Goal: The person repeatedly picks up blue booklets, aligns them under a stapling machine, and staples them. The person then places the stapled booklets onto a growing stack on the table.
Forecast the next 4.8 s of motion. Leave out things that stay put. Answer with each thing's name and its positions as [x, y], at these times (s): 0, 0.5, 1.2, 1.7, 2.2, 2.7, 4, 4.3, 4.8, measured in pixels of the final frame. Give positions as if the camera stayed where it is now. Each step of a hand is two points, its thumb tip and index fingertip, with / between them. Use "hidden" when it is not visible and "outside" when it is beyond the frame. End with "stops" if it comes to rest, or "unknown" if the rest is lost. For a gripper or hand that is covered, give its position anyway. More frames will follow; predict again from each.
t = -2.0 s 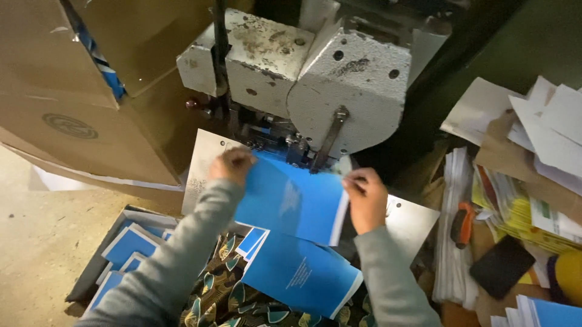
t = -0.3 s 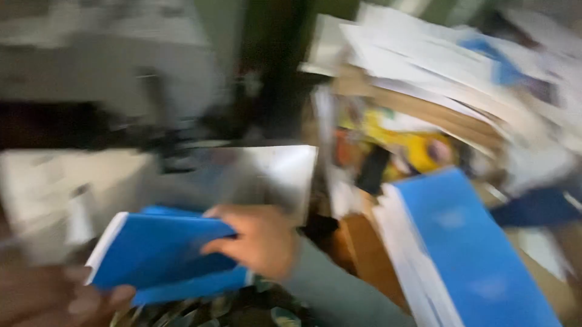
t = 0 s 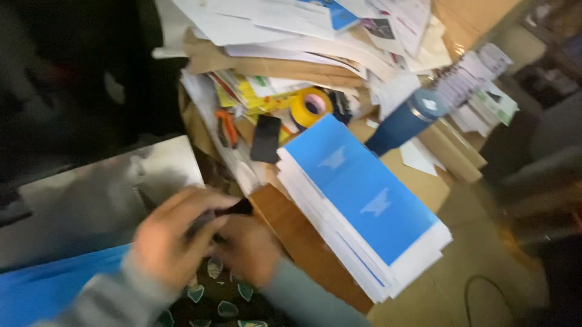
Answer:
blue booklet: [382, 207] [395, 212] [423, 239] [338, 237] [319, 244] [216, 191] outside [24, 260] [13, 260]
left hand: [221, 220]/[231, 205] [352, 192]/[358, 178] [365, 206]/[381, 202] [298, 235]/[299, 220] [261, 241]/[263, 241] [97, 221]/[108, 227] outside outside outside
right hand: [208, 248]/[204, 228] [457, 250]/[453, 246] [469, 283]/[478, 260] [327, 259]/[342, 249] [341, 236]/[344, 244] [272, 179]/[277, 171] [24, 210]/[26, 201] [38, 200]/[41, 194] [23, 199]/[30, 195]

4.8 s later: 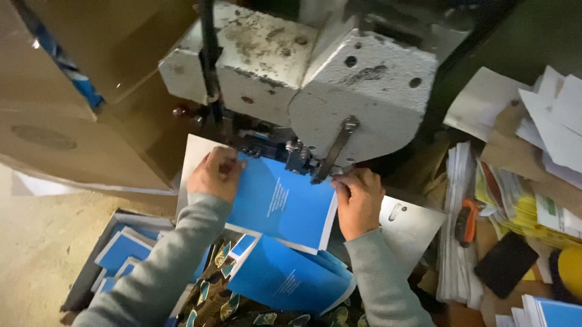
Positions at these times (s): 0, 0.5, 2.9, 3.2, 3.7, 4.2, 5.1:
blue booklet: [282, 200] [316, 209] [239, 226] hidden hidden hidden hidden
blue booklet: [559, 314] [559, 314] [559, 314] [559, 314] outside outside outside
left hand: [244, 165]/[234, 159] [290, 196]/[281, 175] [211, 227]/[187, 225] [244, 211]/[232, 187] outside outside outside
right hand: [332, 181]/[337, 181] [338, 181]/[341, 181] outside/[495, 317] outside/[487, 320] outside outside outside

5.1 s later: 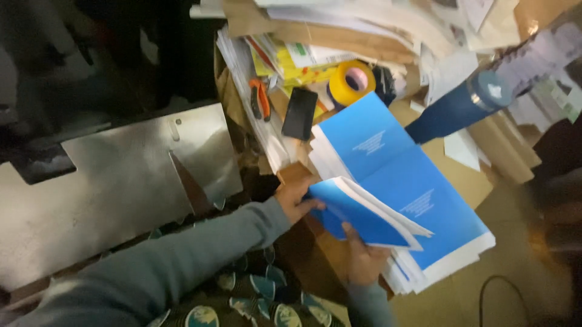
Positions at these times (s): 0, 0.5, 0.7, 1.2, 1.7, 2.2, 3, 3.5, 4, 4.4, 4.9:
blue booklet: [368, 216] [346, 223] [299, 214] [209, 97] [108, 166] [16, 198] [55, 196] [148, 233] stops
blue booklet: [427, 207] [427, 207] [427, 207] [427, 207] [427, 207] [427, 207] [427, 207] [427, 207] [438, 210] [466, 241] [468, 263]
left hand: [322, 204]/[327, 189] [274, 208]/[289, 194] [244, 212]/[239, 202] [126, 124]/[129, 141] [35, 180]/[33, 177] outside [33, 271]/[34, 268] [122, 247]/[107, 223] [359, 173]/[371, 160] [403, 208]/[414, 195] [411, 211]/[424, 210]
right hand: [342, 226]/[369, 211] [374, 227]/[387, 239] [330, 205]/[335, 217] [281, 114]/[286, 106] [166, 131]/[171, 121] [83, 139]/[87, 136] [106, 208]/[64, 174] [167, 245]/[146, 212] [473, 259]/[481, 250] [493, 268]/[499, 263] [503, 295]/[528, 279]

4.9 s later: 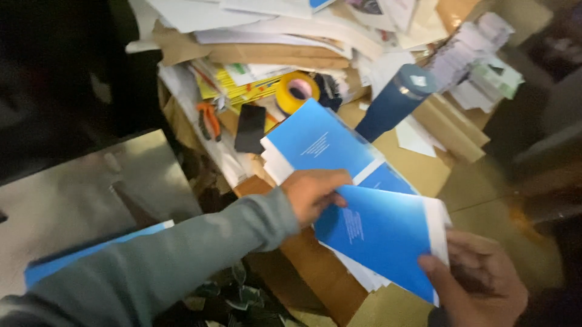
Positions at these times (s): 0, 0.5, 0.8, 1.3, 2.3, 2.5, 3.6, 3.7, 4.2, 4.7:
blue booklet: [382, 234] [319, 219] [310, 209] [220, 221] [21, 225] outside [2, 240] outside [76, 289] [76, 289]
left hand: [340, 197]/[349, 193] [270, 215]/[272, 203] [249, 214]/[254, 209] [151, 238]/[140, 232] outside outside outside outside [103, 234]/[101, 213] [276, 184]/[302, 161]
right hand: [422, 259]/[441, 239] [294, 231]/[312, 214] [312, 233]/[323, 221] [231, 215]/[237, 205] [60, 175]/[60, 161] outside/[12, 178] [14, 244]/outside outside [151, 254]/[149, 229] [378, 209]/[366, 200]

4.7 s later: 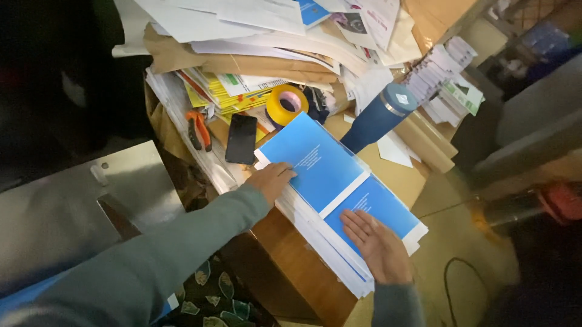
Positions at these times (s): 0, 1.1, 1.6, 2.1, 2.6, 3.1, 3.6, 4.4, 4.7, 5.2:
blue booklet: [311, 162] [303, 222] [286, 236] [184, 248] [116, 182] outside outside outside outside [69, 305]
left hand: [268, 195]/[294, 171] [263, 221]/[266, 200] [232, 232]/[242, 221] [116, 264]/[108, 265] [43, 196]/[40, 211] outside outside outside outside [253, 206]/[273, 195]
right hand: [371, 219]/[358, 210] [291, 234]/[307, 217] [322, 249]/[321, 231] [224, 218]/[235, 233] [182, 158]/[197, 157] [25, 194]/[32, 180] outside [20, 243]/outside [38, 295]/[25, 285] [313, 243]/[315, 228]

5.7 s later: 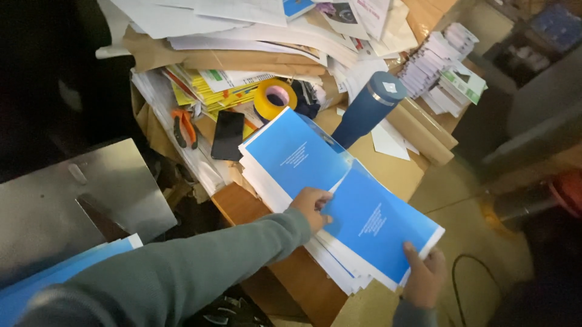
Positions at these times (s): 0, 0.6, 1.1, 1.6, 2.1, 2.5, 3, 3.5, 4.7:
blue booklet: [377, 223] [356, 236] [292, 226] [247, 241] [79, 213] [65, 207] [38, 237] outside outside
left hand: [328, 218]/[330, 197] [300, 212]/[302, 210] [251, 233]/[253, 219] [198, 242]/[201, 239] [0, 250]/[16, 253] [15, 212]/[18, 222] outside outside outside
right hand: [406, 244]/[412, 243] [385, 285]/[388, 266] [288, 254]/[294, 241] [271, 238]/[274, 234] [190, 194]/[204, 179] [149, 164]/[170, 161] [118, 163]/[121, 151] [73, 192]/[67, 185] outside

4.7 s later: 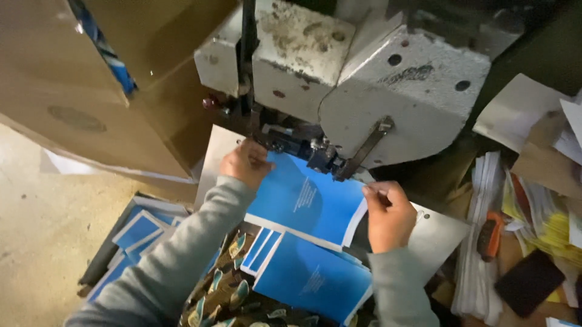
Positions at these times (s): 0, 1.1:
blue booklet: [305, 195] [340, 212]
left hand: [270, 165]/[264, 155] [312, 194]/[304, 173]

